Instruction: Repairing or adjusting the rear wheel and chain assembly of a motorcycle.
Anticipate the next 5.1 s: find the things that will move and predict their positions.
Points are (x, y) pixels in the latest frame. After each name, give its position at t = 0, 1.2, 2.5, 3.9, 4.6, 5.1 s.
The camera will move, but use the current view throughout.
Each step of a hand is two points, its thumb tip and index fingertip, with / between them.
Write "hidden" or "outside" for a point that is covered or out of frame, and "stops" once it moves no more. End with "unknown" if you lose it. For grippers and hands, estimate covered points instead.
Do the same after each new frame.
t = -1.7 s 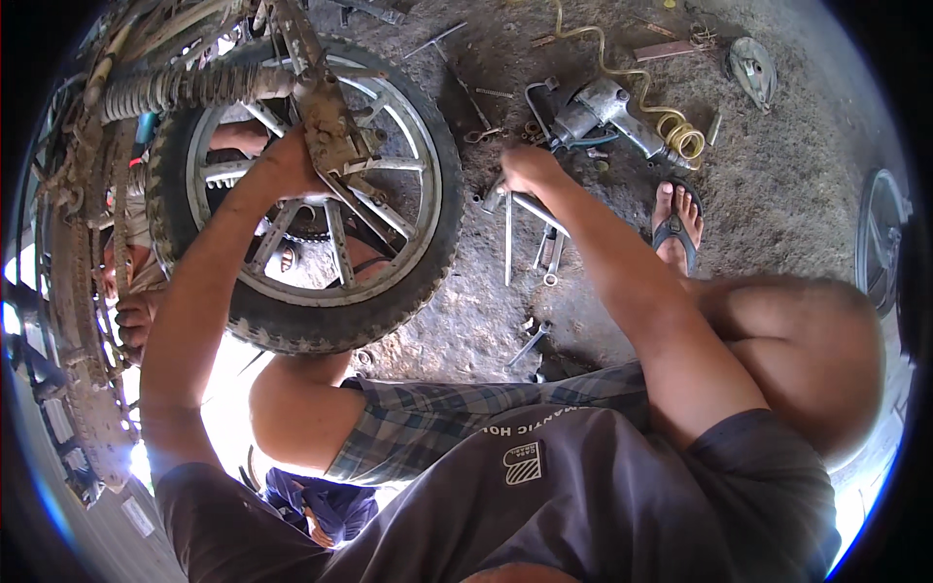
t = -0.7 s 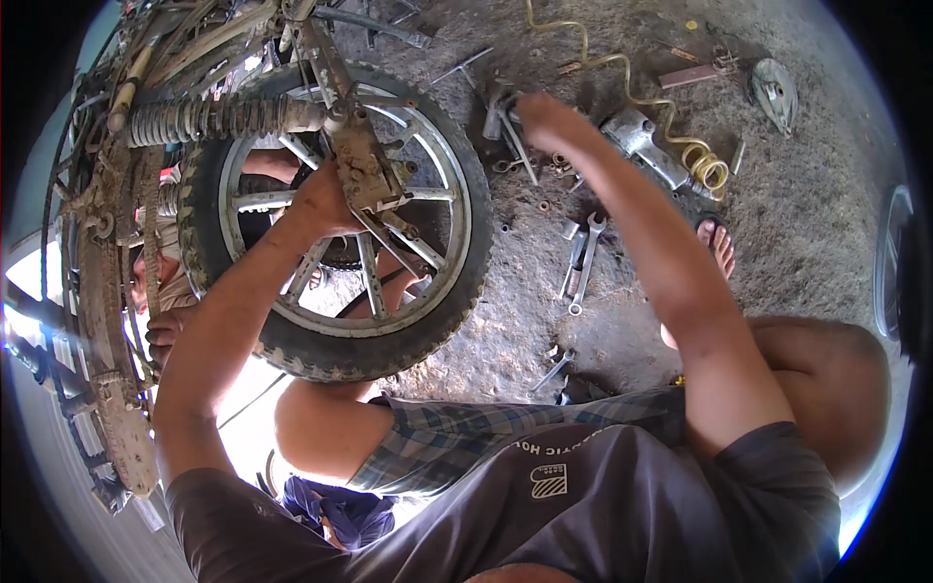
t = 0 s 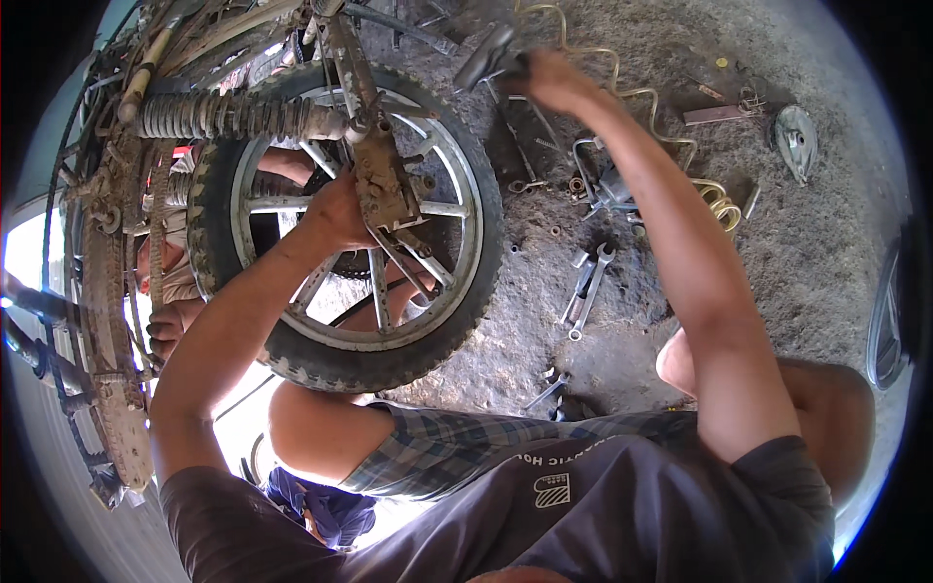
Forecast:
metal-handled hammer: (522, 70) (504, 181) (521, 200) (533, 183) (526, 241) (514, 255)
left hand: (356, 165)/(392, 157) (390, 231)/(398, 181) (394, 237)/(390, 178) (407, 257)/(409, 254) (396, 253)/(399, 251) (392, 256)/(393, 253)
right hand: (512, 83)/(529, 78) (478, 168)/(481, 155) (484, 191)/(496, 186) (489, 185)/(497, 179) (495, 229)/(504, 227) (490, 230)/(497, 231)

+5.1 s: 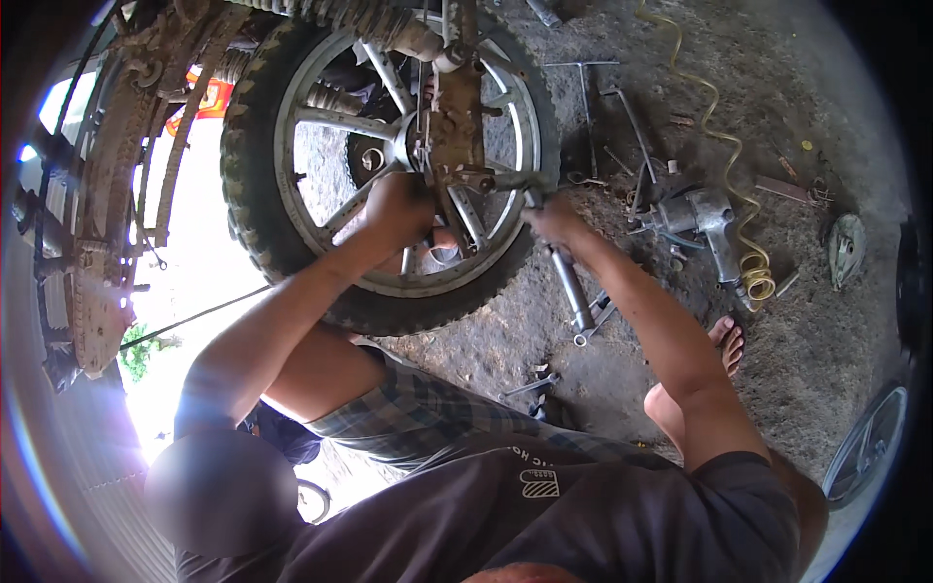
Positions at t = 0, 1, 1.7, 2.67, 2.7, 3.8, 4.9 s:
metal-handled hammer: (551, 238) (526, 268) (521, 260) (544, 172) (545, 176) (547, 182) (598, 105)
left hand: (433, 197)/(433, 195) (428, 163)/(419, 179) (432, 183)/(427, 183) (451, 196)/(449, 198) (450, 196)/(449, 196) (478, 194)/(470, 192) (483, 192)/(479, 191)
right hand: (535, 205)/(542, 209) (501, 278)/(507, 265) (511, 266)/(511, 254) (543, 218)/(538, 203) (544, 219)/(540, 203) (549, 200)/(540, 184) (577, 115)/(583, 100)

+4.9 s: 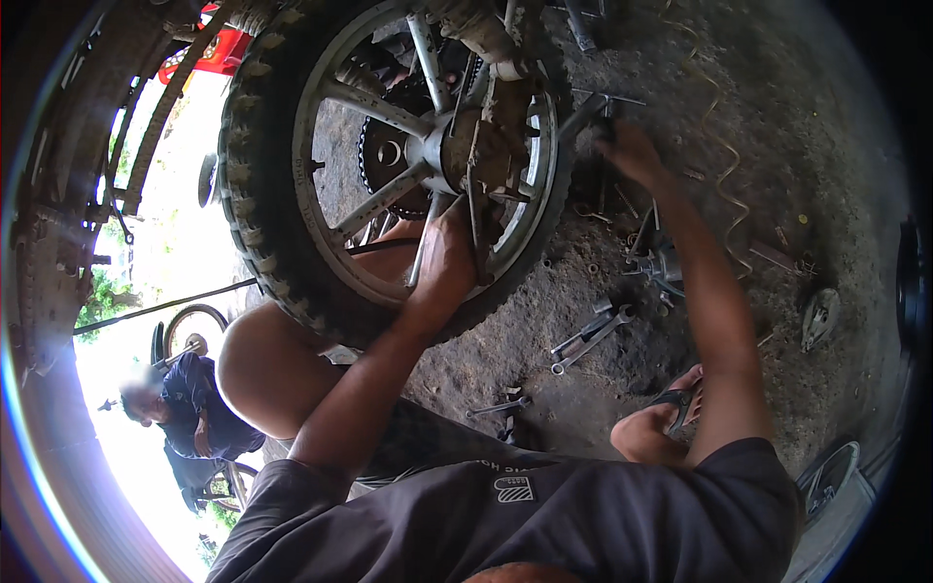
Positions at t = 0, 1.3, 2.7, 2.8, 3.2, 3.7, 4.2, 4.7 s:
metal-handled hammer: (612, 143) (583, 195) (549, 255) (557, 254) (542, 267) (578, 285) (567, 295) (567, 295)
motorcycle wheel with knobby tire: (405, 157) (400, 158) (410, 160) (408, 161) (396, 170) (391, 180) (396, 164) (405, 162)
left hand: (495, 217)/(489, 213) (460, 201)/(460, 212) (449, 176)/(445, 180) (457, 166)/(453, 184) (449, 170)/(433, 178) (443, 170)/(419, 183) (442, 204)/(420, 182) (444, 201)/(430, 178)
right hand: (591, 149)/(598, 134) (550, 175)/(555, 168) (528, 219)/(533, 218) (532, 231)/(538, 224) (510, 243)/(519, 234) (549, 250)/(567, 243) (446, 206)/(457, 179) (461, 191)/(472, 162)

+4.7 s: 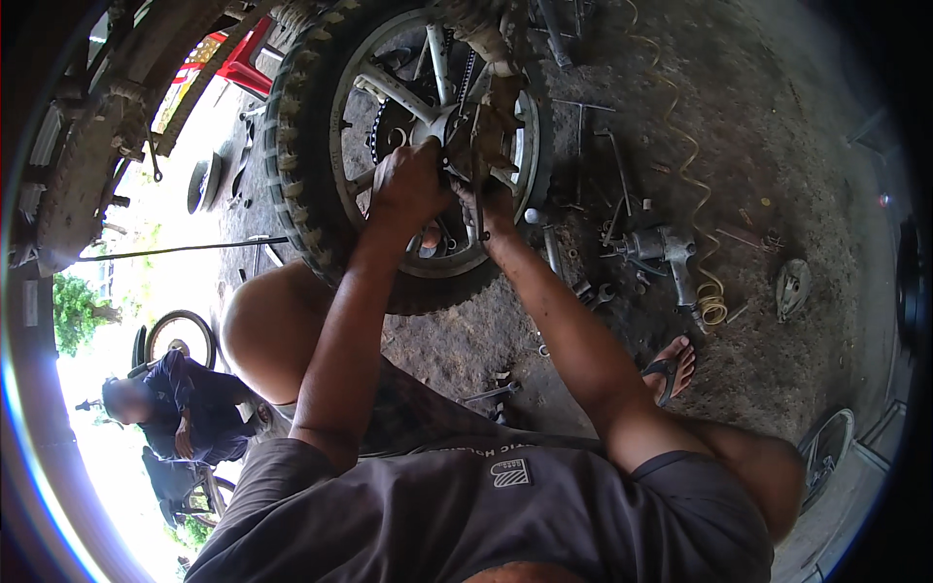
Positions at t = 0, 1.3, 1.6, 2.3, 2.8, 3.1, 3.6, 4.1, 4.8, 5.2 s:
metal-handled hammer: (553, 251) (505, 280) (504, 274) (484, 290) (481, 307) (487, 284) (486, 269) (480, 262) (490, 290) (483, 268)
left hand: (442, 178)/(430, 159) (406, 175)/(396, 162) (441, 213)/(422, 194) (405, 169)/(432, 178) (391, 173)/(419, 171) (406, 170)/(432, 171) (411, 174)/(429, 178) (429, 169)/(417, 160) (457, 145)/(428, 159) (459, 142)/(426, 161)
right hand: (454, 176)/(463, 154) (473, 246)/(491, 232) (477, 247)/(485, 242) (464, 266)/(470, 265) (454, 279)/(460, 268) (467, 260)/(475, 254) (466, 258)/(476, 262) (469, 244)/(484, 252) (463, 260)/(476, 268) (463, 255)/(476, 260)

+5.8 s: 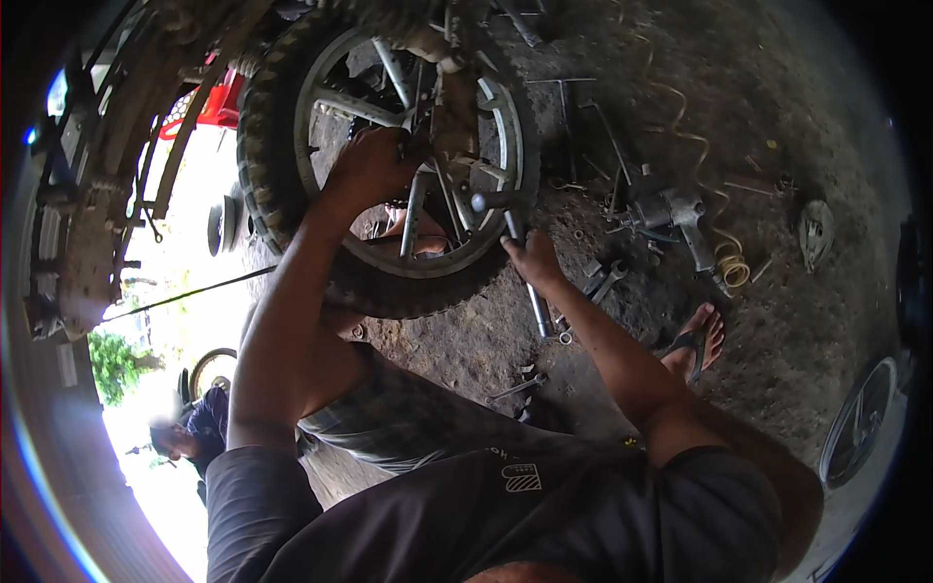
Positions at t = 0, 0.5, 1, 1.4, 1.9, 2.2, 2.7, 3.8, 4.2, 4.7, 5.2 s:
metal-handled hammer: (526, 259) (512, 266) (491, 283) (512, 289) (505, 287) (525, 299) (523, 310) (511, 254) (505, 256) (544, 227) (534, 240)
left hand: (430, 154)/(400, 158) (424, 146)/(403, 171) (423, 145)/(407, 164) (422, 144)/(410, 153) (419, 128)/(409, 139) (427, 121)/(405, 125) (437, 116)/(421, 115) (432, 125)/(431, 122) (428, 135)/(431, 134) (444, 148)/(434, 148) (431, 186)/(425, 181)
right hand: (501, 242)/(516, 251) (495, 247)/(506, 252) (476, 260)/(487, 264) (485, 262)/(494, 274) (481, 265)/(491, 277) (501, 274)/(511, 285) (514, 332)/(533, 327) (502, 264)/(513, 257) (501, 264)/(508, 251) (540, 235)/(545, 218) (546, 232)/(542, 213)

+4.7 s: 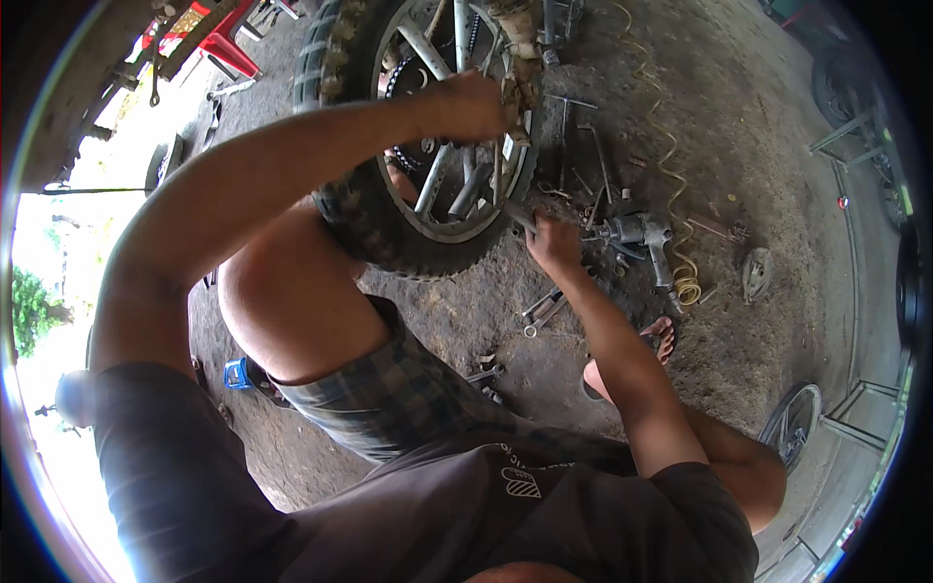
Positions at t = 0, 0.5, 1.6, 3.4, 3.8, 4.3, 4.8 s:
metal-handled hammer: (531, 223) (520, 233) (554, 170) (569, 143) (592, 155) (572, 168) (557, 189)
left hand: (487, 120)/(473, 118) (470, 150)/(459, 145) (445, 189)/(446, 184) (474, 164)/(484, 178) (477, 163)/(485, 175) (473, 168)/(480, 173) (470, 153)/(466, 160)
right hand: (525, 229)/(533, 214) (532, 227)/(533, 210) (570, 167)/(561, 152) (569, 153)/(569, 138) (579, 163)/(582, 149) (563, 181)/(567, 171) (556, 193)/(562, 181)

